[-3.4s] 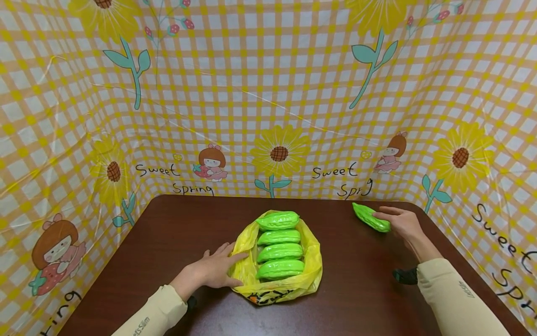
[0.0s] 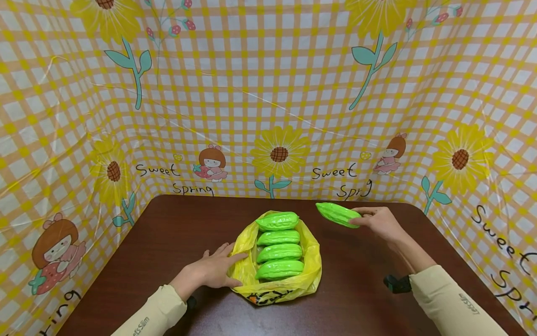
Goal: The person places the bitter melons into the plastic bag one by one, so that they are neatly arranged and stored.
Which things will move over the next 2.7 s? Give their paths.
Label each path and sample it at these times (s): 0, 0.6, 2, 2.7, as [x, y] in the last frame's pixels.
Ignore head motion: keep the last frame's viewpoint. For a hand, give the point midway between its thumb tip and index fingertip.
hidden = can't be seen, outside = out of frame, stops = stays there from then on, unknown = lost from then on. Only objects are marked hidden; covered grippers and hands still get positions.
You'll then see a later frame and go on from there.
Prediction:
green bitter melon: [339, 215] [321, 218] [282, 233] [280, 235]
right hand: [361, 214] [344, 217] [307, 230] [303, 231]

